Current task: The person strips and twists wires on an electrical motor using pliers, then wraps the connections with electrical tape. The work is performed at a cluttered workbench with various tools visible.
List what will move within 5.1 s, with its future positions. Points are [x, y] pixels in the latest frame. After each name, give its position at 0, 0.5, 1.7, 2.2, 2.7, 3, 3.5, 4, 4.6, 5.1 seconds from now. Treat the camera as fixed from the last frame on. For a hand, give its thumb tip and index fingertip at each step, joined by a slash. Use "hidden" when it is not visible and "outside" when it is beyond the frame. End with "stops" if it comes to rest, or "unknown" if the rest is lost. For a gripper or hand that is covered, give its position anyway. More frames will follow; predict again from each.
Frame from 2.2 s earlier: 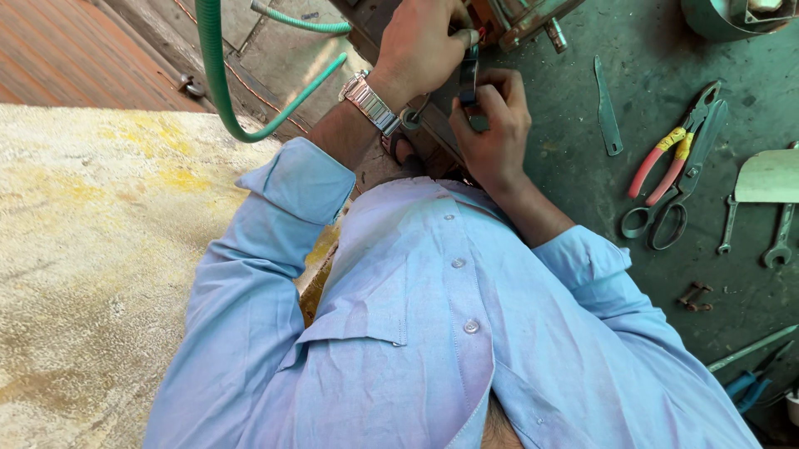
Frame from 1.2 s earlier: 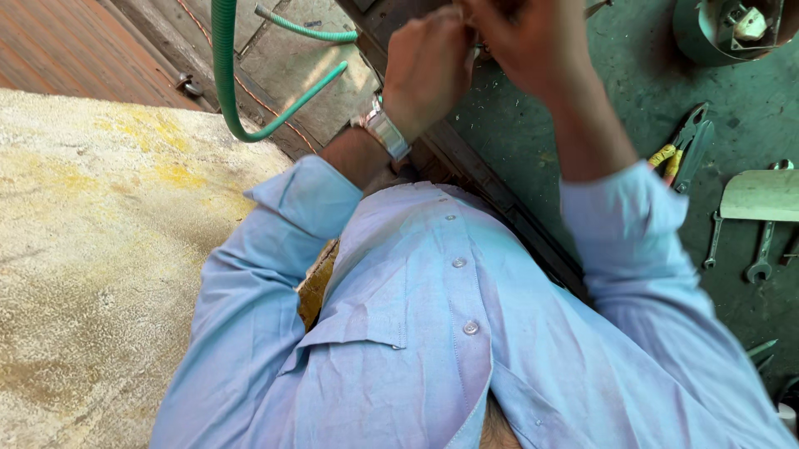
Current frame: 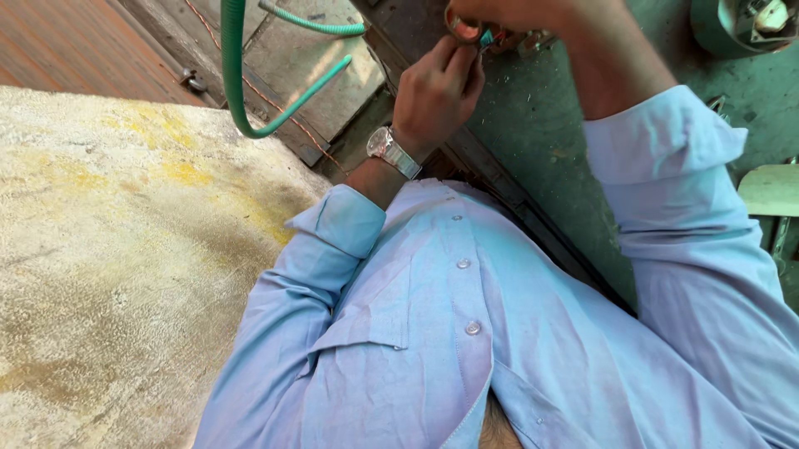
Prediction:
black electrical tape roll: [467, 22] hidden [493, 27] [495, 59] [497, 87] [512, 66] [482, 22] [491, 54] [500, 84] [513, 82]
left hand: [478, 65]/[476, 46] [480, 49]/[481, 39] [484, 69]/[498, 42] [496, 32]/[486, 19] [492, 49]/[490, 31] [478, 64]/[474, 54] [471, 72]/[491, 37] [500, 33]/[505, 19] [494, 55]/[489, 39] [478, 71]/[482, 59]
right hand: [453, 19]/[472, 31] [511, 33]/[523, 37] [509, 71]/outside [472, 97]/[488, 83] [504, 98]/[497, 89] [514, 101]/[546, 69] [509, 50]/[491, 1] [506, 102]/[519, 88] [508, 91]/[503, 88] [502, 108]/[522, 90]

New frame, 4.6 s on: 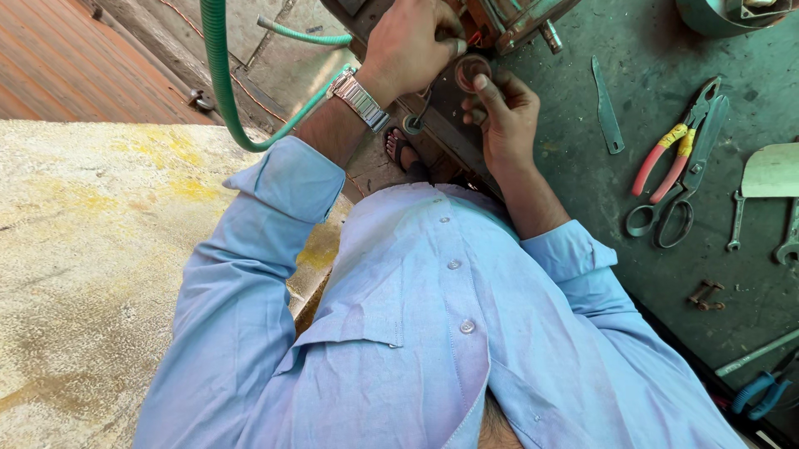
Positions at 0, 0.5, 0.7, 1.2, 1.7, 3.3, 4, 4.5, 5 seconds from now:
black electrical tape roll: [473, 72] [482, 68] [473, 53] [450, 12] hidden hidden [455, 92] [447, 110] [455, 102]
left hand: [463, 44]/[457, 28] [447, 61]/[449, 48] [443, 63]/[440, 56] [452, 76]/[455, 53] [456, 40]/[458, 35] [447, 54]/[448, 45] [425, 48]/[427, 46] [453, 81]/[431, 81] [443, 60]/[434, 56]
right hand: [481, 78]/[478, 76] [474, 95]/[493, 75] [459, 107]/[485, 85] [443, 12]/[444, 3] [489, 12]/[507, 26] [473, 9]/[488, 26] [433, 113]/[457, 120] [431, 117]/[452, 126] [446, 117]/[463, 115]

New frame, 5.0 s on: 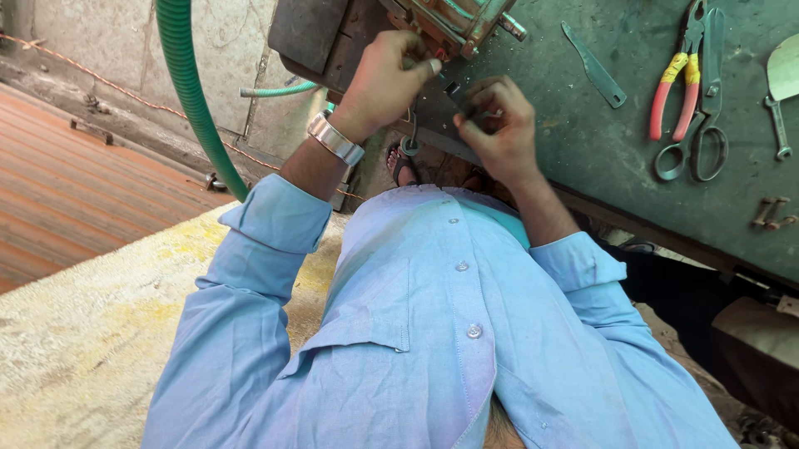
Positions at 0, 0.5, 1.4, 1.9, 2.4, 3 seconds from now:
black electrical tape roll: [462, 100] [453, 64] [441, 77] [460, 61] [412, 39] [439, 75]
left hand: [436, 64]/[426, 61] [422, 58]/[412, 63] [451, 46]/[433, 35] [426, 46]/[417, 34] [441, 62]/[443, 30] [441, 41]/[429, 35]
right hand: [459, 118]/[475, 109] [456, 86]/[453, 55] [444, 105]/[457, 77] [465, 95]/[456, 56] [400, 28]/[394, 8] [431, 101]/[460, 58]

